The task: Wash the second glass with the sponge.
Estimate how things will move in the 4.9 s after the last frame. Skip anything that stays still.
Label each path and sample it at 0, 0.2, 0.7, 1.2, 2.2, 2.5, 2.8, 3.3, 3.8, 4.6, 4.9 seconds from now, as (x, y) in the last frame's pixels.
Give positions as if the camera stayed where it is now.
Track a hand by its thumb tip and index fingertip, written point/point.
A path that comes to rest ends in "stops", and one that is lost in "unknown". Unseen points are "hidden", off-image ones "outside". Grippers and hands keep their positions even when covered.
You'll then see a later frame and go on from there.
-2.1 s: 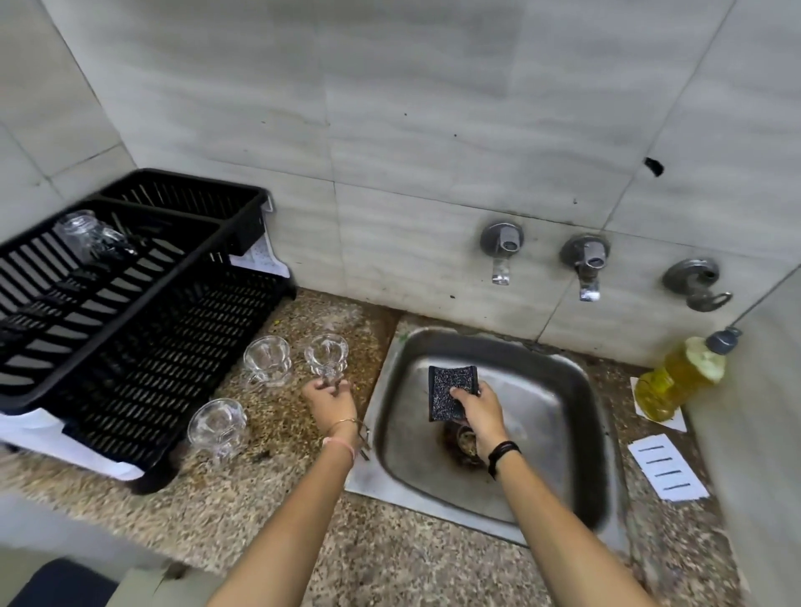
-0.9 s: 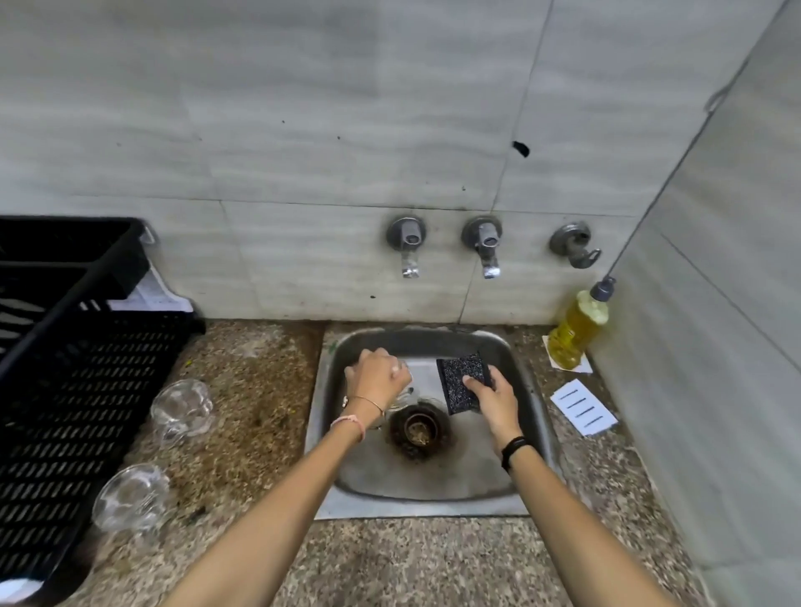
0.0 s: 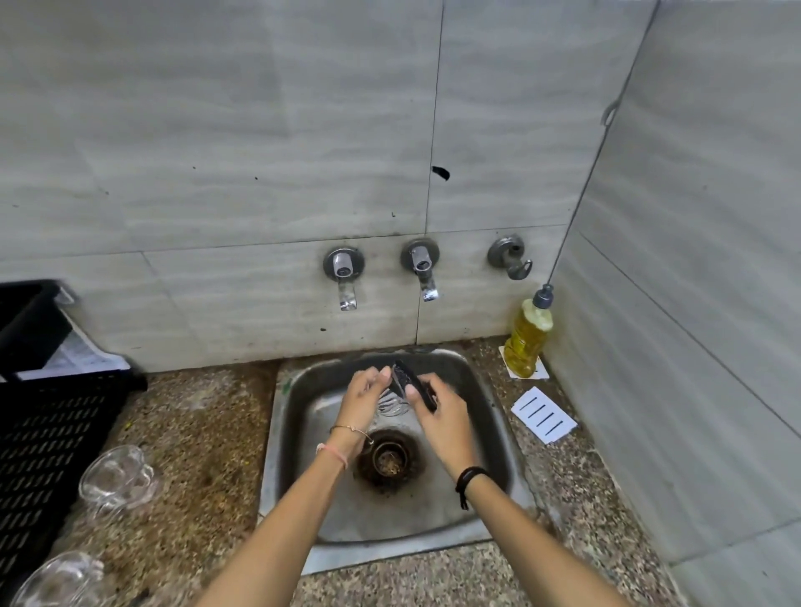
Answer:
clear glass cup with handle: (392, 398) (388, 383) (381, 363) (379, 359) (373, 358) (375, 355) (379, 358) (378, 366) (375, 369) (369, 361) (376, 357)
black scouring sponge: (412, 386) (406, 379) (379, 366) (374, 363) (372, 362) (376, 353) (369, 359) (374, 363) (374, 367) (372, 359) (375, 356)
left hand: (390, 370)/(390, 389) (388, 358)/(384, 378) (378, 336)/(394, 353) (379, 334)/(391, 351) (370, 329)/(389, 347) (349, 322)/(380, 335) (377, 339)/(387, 347) (373, 343)/(373, 346) (372, 347)/(373, 349) (370, 341)/(377, 349) (373, 333)/(369, 339)
right hand: (408, 386)/(410, 384) (394, 391)/(402, 372) (378, 373)/(375, 358) (374, 383)/(373, 361) (371, 379)/(375, 365) (376, 348)/(374, 346) (374, 356)/(360, 363) (382, 370)/(365, 371) (382, 387)/(380, 395) (390, 371)/(374, 371) (388, 366)/(378, 376)

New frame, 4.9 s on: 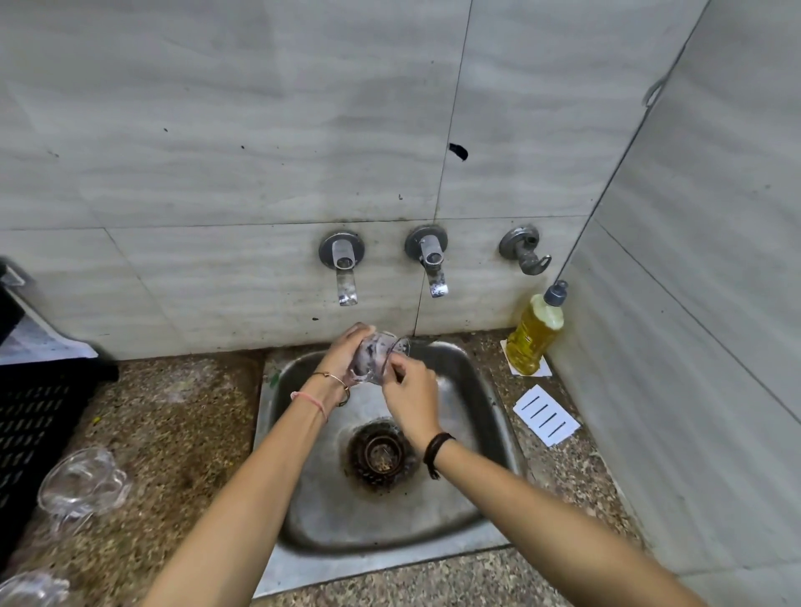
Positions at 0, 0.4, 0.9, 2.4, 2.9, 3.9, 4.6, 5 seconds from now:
clear glass cup with handle: (377, 357) (376, 357) (378, 348) (377, 355) (375, 361) (387, 373) (387, 368) (393, 376)
black scouring sponge: (377, 357) (375, 360) (379, 347) (380, 357) (377, 362) (394, 372) (412, 353) (393, 328)
left hand: (373, 329)/(370, 337) (379, 328)/(391, 358) (364, 326)/(378, 338) (383, 331)/(387, 337) (387, 332)/(389, 344) (383, 345)/(390, 356) (374, 339)/(383, 347) (388, 334)/(392, 338)
right hand: (390, 368)/(380, 379) (378, 377)/(378, 366) (375, 351)/(375, 348) (389, 362)/(385, 346) (379, 367)/(377, 350) (385, 381)/(384, 370) (393, 369)/(396, 356) (399, 348)/(395, 329)

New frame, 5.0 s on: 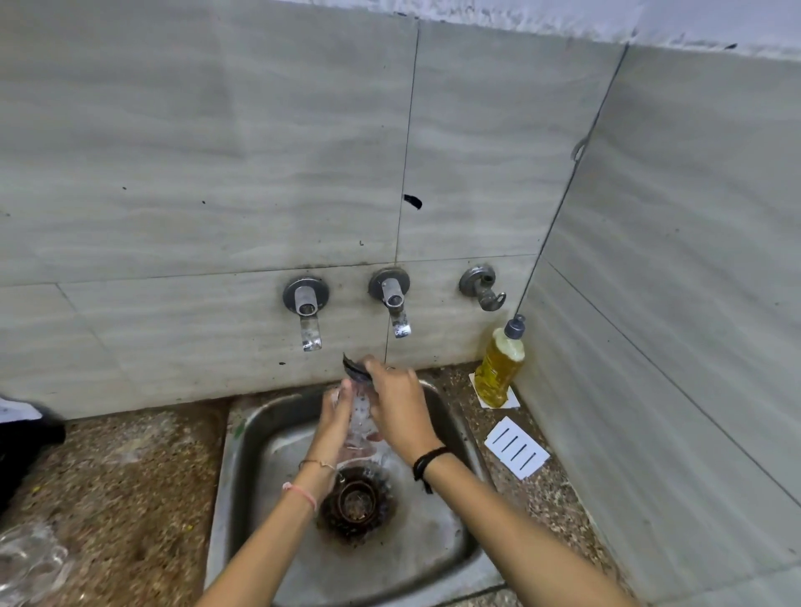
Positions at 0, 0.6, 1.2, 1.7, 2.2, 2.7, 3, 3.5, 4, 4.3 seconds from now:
clear glass cup with handle: (359, 419) (349, 426) (362, 433) (358, 406) (355, 404) (361, 415) (353, 401) (352, 406) (358, 426) (359, 403)
black scouring sponge: (358, 370) (347, 387) (358, 415) (366, 385) (369, 378) (367, 389) (371, 384) (367, 388) (359, 392) (372, 387)
left hand: (352, 377)/(358, 380) (335, 388)/(344, 375) (344, 381)/(360, 365) (325, 374)/(371, 374) (321, 371)/(362, 371) (345, 371)/(374, 388) (332, 361)/(375, 387) (336, 359)/(379, 388) (353, 361)/(382, 383) (341, 351)/(386, 391)
right hand: (364, 390)/(359, 372) (344, 389)/(343, 368) (334, 362)/(364, 381) (341, 345)/(362, 354) (355, 338)/(365, 356) (356, 344)/(367, 367) (366, 337)/(369, 356) (347, 342)/(366, 362) (351, 350)/(364, 366) (364, 342)/(366, 357)

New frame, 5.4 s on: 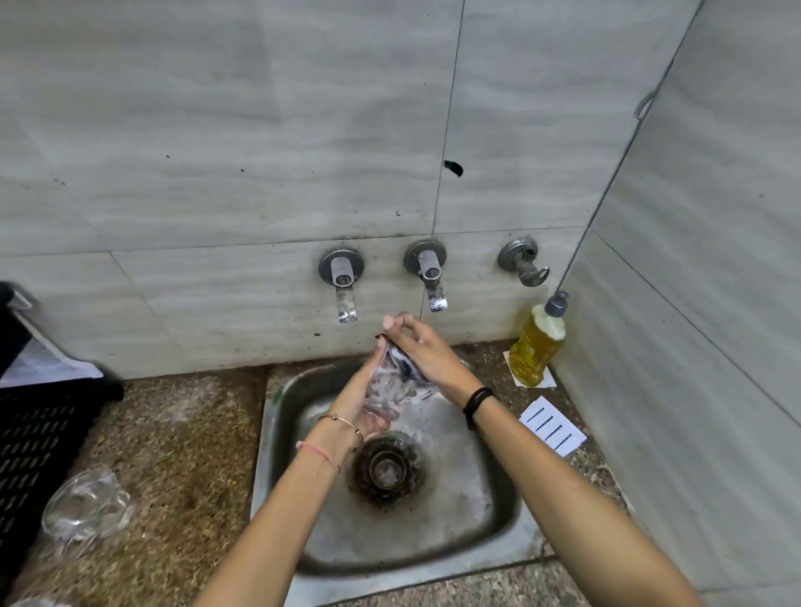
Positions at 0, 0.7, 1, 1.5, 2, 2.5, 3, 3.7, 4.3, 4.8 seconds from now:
clear glass cup with handle: (393, 383) (387, 363) (384, 360) (382, 369) (385, 364) (385, 367) (394, 365) (383, 371) (398, 377) (386, 388)
black scouring sponge: (403, 359) (420, 338) (419, 333) (414, 346) (399, 339) (407, 345) (425, 357) (394, 345) (428, 390) (384, 350)
left hand: (385, 336)/(413, 379) (377, 330)/(381, 338) (367, 329)/(404, 336) (364, 337)/(398, 347) (376, 332)/(380, 337) (363, 331)/(390, 337) (370, 340)/(386, 349) (393, 357)/(396, 353) (388, 367)/(392, 365) (400, 379)/(402, 366)
right hand: (382, 322)/(383, 336) (411, 315)/(412, 349) (399, 317)/(406, 335) (416, 317)/(411, 315) (393, 336)/(390, 314) (399, 335)/(393, 323) (387, 379)/(413, 348) (401, 344)/(402, 336) (412, 339)/(385, 363) (384, 354)/(389, 338)

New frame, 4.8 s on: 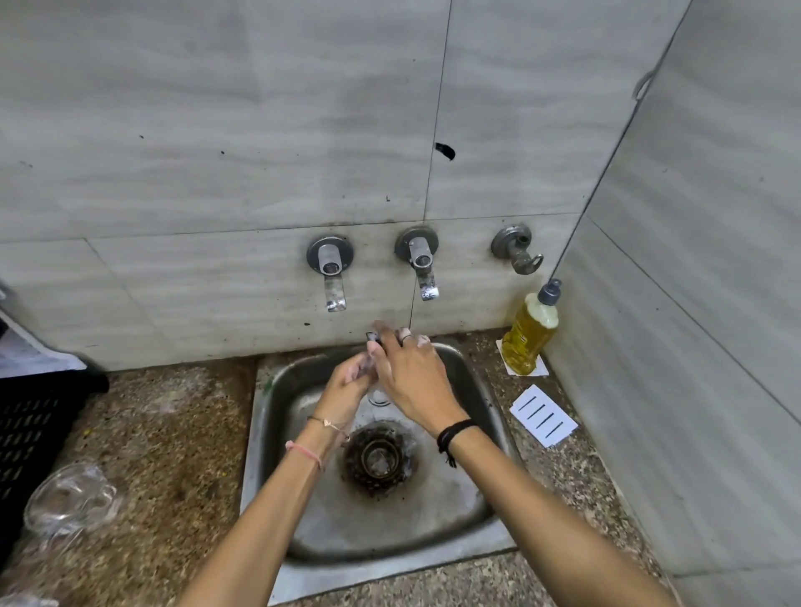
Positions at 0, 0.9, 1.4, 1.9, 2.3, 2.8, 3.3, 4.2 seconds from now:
clear glass cup with handle: (377, 378) (399, 368) (376, 368) (397, 365) (405, 373) (382, 366) (390, 371) (382, 378)
black scouring sponge: (374, 339) (429, 379) (375, 341) (427, 374) (422, 334) (389, 342) (414, 349) (411, 349)
right hand: (373, 344)/(379, 327) (408, 328)/(381, 354) (382, 338)/(378, 323) (404, 327)/(387, 335) (408, 333)/(410, 327) (383, 337)/(378, 315) (418, 332)/(406, 327) (401, 351)/(406, 333)

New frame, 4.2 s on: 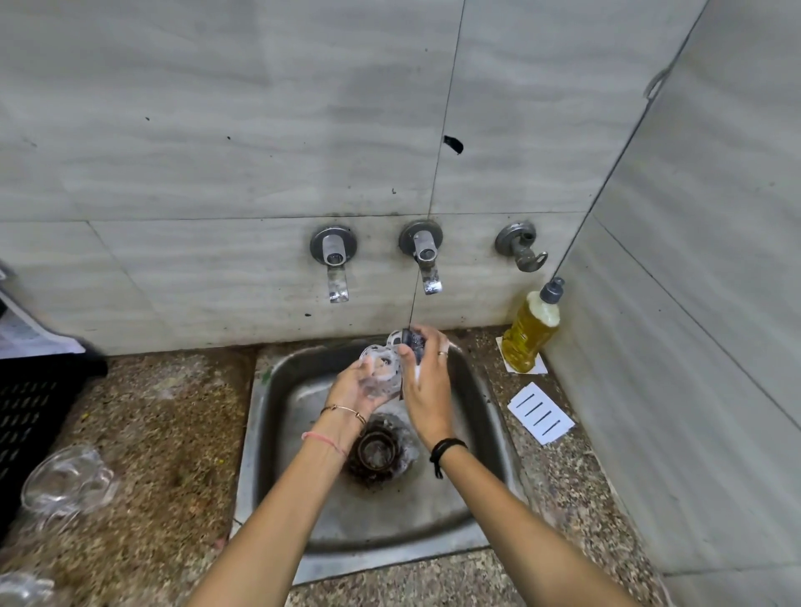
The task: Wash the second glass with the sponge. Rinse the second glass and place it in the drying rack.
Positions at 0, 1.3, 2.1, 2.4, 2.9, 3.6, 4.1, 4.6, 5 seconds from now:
clear glass cup with handle: (382, 370) (389, 368) (401, 368) (407, 375) (408, 384) (420, 345) (418, 334) (408, 338) (409, 356)
black scouring sponge: (413, 343) (430, 349) (466, 379) (526, 401) (533, 408) stops
chrome tap lever handle: (425, 247) (425, 247) (425, 247) (425, 247) (425, 247) (427, 243) (438, 233) stops
left hand: (376, 365)/(389, 360) (379, 364)/(386, 355) (387, 363)/(395, 364) (390, 365)/(400, 371) (393, 368)/(396, 369) (410, 310)/(441, 326) (400, 305)/(434, 317) (385, 306)/(422, 325) (407, 310)/(426, 330)
right hand: (403, 344)/(408, 327) (409, 334)/(420, 347) (473, 384)/(475, 374) (529, 405)/(534, 398) (542, 413)/(542, 406) (410, 249)/(437, 246) (441, 241)/(428, 226) (412, 307)/(406, 309) (400, 293)/(405, 326)

